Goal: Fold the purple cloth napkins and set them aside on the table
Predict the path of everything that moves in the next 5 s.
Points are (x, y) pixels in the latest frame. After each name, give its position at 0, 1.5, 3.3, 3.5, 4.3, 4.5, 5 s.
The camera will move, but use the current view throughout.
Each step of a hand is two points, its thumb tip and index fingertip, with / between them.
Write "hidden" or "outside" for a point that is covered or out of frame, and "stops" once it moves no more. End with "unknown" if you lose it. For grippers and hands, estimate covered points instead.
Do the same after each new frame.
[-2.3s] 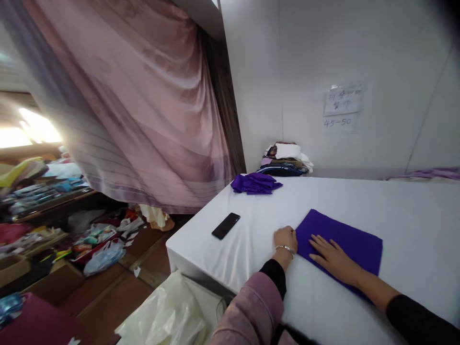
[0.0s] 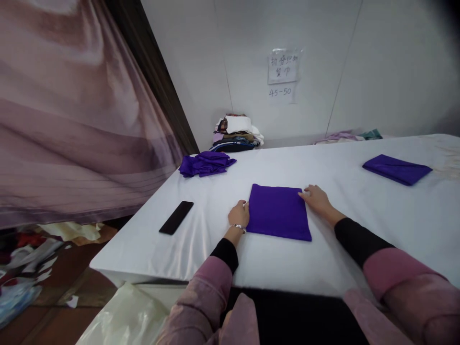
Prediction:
right hand: (300, 193)/(303, 192) (287, 221)/(283, 208) (281, 268)/(269, 251) (277, 268)/(265, 255) (287, 274)/(273, 249) (290, 275)/(273, 251) (289, 253)/(281, 232)

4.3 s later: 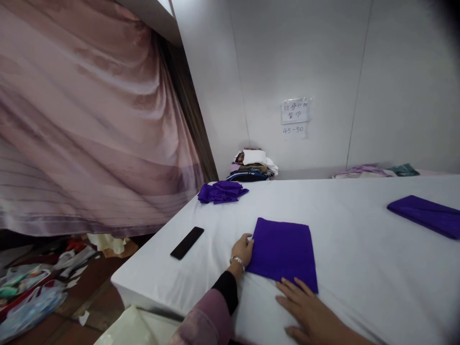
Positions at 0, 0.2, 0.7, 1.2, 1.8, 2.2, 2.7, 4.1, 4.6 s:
left hand: (252, 240)/(253, 236) (253, 239)/(253, 235) (253, 241)/(252, 235) (256, 240)/(254, 236) (256, 230)/(255, 231) (257, 229)/(255, 233) (256, 232)/(256, 236) stops
right hand: (292, 332)/(275, 294) (293, 333)/(276, 297) (295, 303)/(287, 275) (284, 275)/(284, 251) (304, 230)/(309, 235) (306, 230)/(308, 236) (304, 227)/(308, 230) (288, 234)/(288, 223) (259, 238)/(260, 224)

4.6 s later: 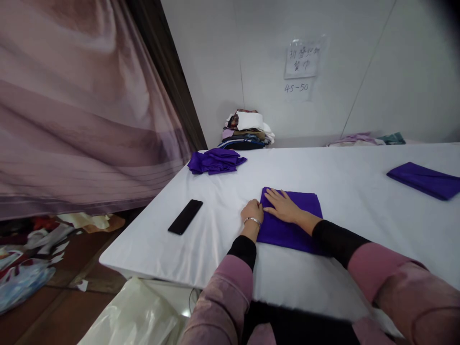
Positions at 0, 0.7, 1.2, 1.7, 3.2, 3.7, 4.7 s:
purple cloth napkin: (290, 221) (290, 221) (290, 221) (290, 221) (301, 214) (298, 215) (295, 216)
left hand: (260, 204)/(260, 207) (260, 204)/(260, 207) (260, 204)/(260, 207) (259, 204)/(259, 206) (275, 209)/(267, 199) unknown
right hand: (266, 209)/(264, 195) (275, 213)/(273, 199) (299, 204)/(300, 194) (290, 227)/(288, 210) (293, 266)/(282, 241) (301, 255)/(293, 230) (328, 252)/(322, 229)

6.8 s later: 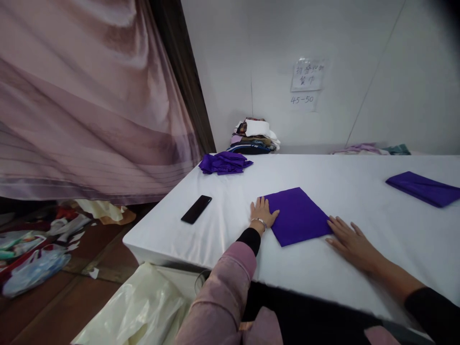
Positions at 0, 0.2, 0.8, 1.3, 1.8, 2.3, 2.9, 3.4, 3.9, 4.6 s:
right hand: (325, 241)/(322, 222) (310, 244)/(306, 225) (299, 251)/(293, 231) (323, 248)/(318, 226) (318, 249)/(315, 230) (314, 248)/(308, 227) (325, 239)/(319, 221) (279, 209)/(276, 198) (301, 190)/(298, 185) (299, 191)/(297, 191)

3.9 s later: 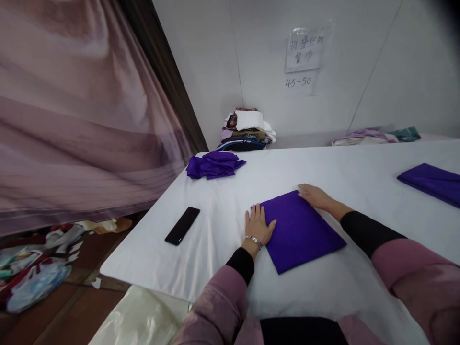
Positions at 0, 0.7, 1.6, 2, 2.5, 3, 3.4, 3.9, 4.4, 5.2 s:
purple cloth napkin: (298, 230) (297, 228) (310, 230) (311, 230) (304, 224) (294, 221) (291, 221) (290, 221) (292, 222) (290, 217)
left hand: (275, 220)/(263, 207) (278, 222)/(268, 206) (275, 229)/(282, 224) (322, 273)/(319, 252) (319, 269)/(316, 258) (293, 260)/(286, 235) (281, 259)/(280, 237) (287, 262)/(287, 249) (288, 226)/(285, 213) (287, 224)/(277, 209)
right hand: (300, 194)/(297, 187) (298, 196)/(296, 195) (349, 245)/(341, 220) (353, 246)/(343, 242) (342, 232)/(332, 230) (287, 207)/(287, 207) (282, 206)/(278, 199) (279, 206)/(275, 198) (278, 206)/(274, 197) (314, 187)/(314, 182)

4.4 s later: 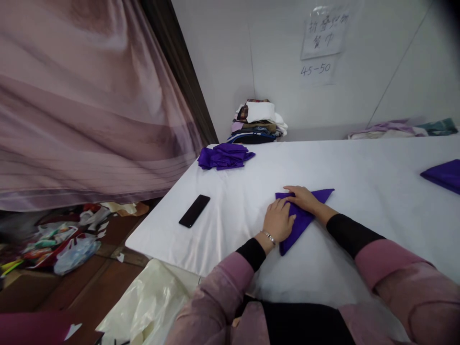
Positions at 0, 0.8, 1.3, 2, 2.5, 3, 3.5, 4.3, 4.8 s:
purple cloth napkin: (298, 213) (297, 209) (297, 210) (297, 210) (297, 210) (300, 209) (306, 225) (306, 216) (307, 216)
left hand: (294, 216)/(291, 204) (293, 214)/(284, 200) (292, 214)/(284, 200) (294, 214)/(284, 200) (294, 211)/(286, 201) (275, 205)/(283, 203) (277, 233)/(285, 225) (285, 215)/(279, 222) (285, 216)/(278, 222)
right hand: (285, 197)/(281, 188) (324, 180)/(324, 175) (306, 203)/(302, 190) (300, 217)/(295, 200) (310, 220)/(304, 204) (296, 236)/(283, 232) (325, 254)/(311, 248) (317, 206)/(315, 202) (315, 198)/(321, 203)

